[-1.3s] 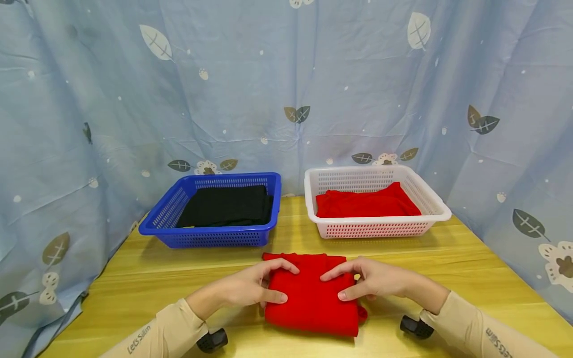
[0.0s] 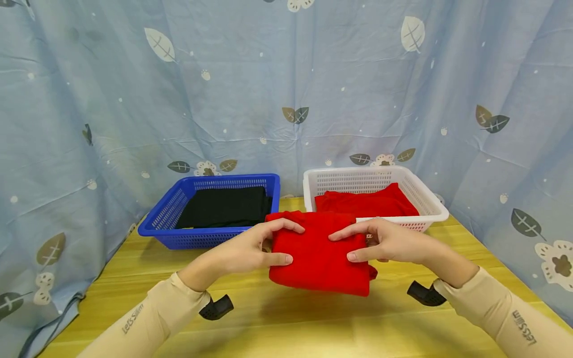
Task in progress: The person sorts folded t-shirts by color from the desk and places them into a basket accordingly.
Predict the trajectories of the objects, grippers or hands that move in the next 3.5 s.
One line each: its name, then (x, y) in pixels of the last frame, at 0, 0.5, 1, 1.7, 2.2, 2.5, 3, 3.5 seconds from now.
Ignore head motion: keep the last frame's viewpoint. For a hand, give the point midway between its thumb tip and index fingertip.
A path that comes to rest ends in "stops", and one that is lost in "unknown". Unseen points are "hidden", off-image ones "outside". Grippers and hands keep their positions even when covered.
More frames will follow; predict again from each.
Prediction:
folded red t-shirt: (320, 253) (334, 221) (348, 199) (356, 187) (360, 190) (361, 193) (361, 197) (361, 202)
left hand: (295, 248) (312, 218) (326, 197) (340, 185) (345, 189) (347, 193) (347, 198) (346, 204)
right hand: (339, 250) (351, 220) (359, 196) (367, 181) (370, 185) (371, 190) (371, 197) (370, 202)

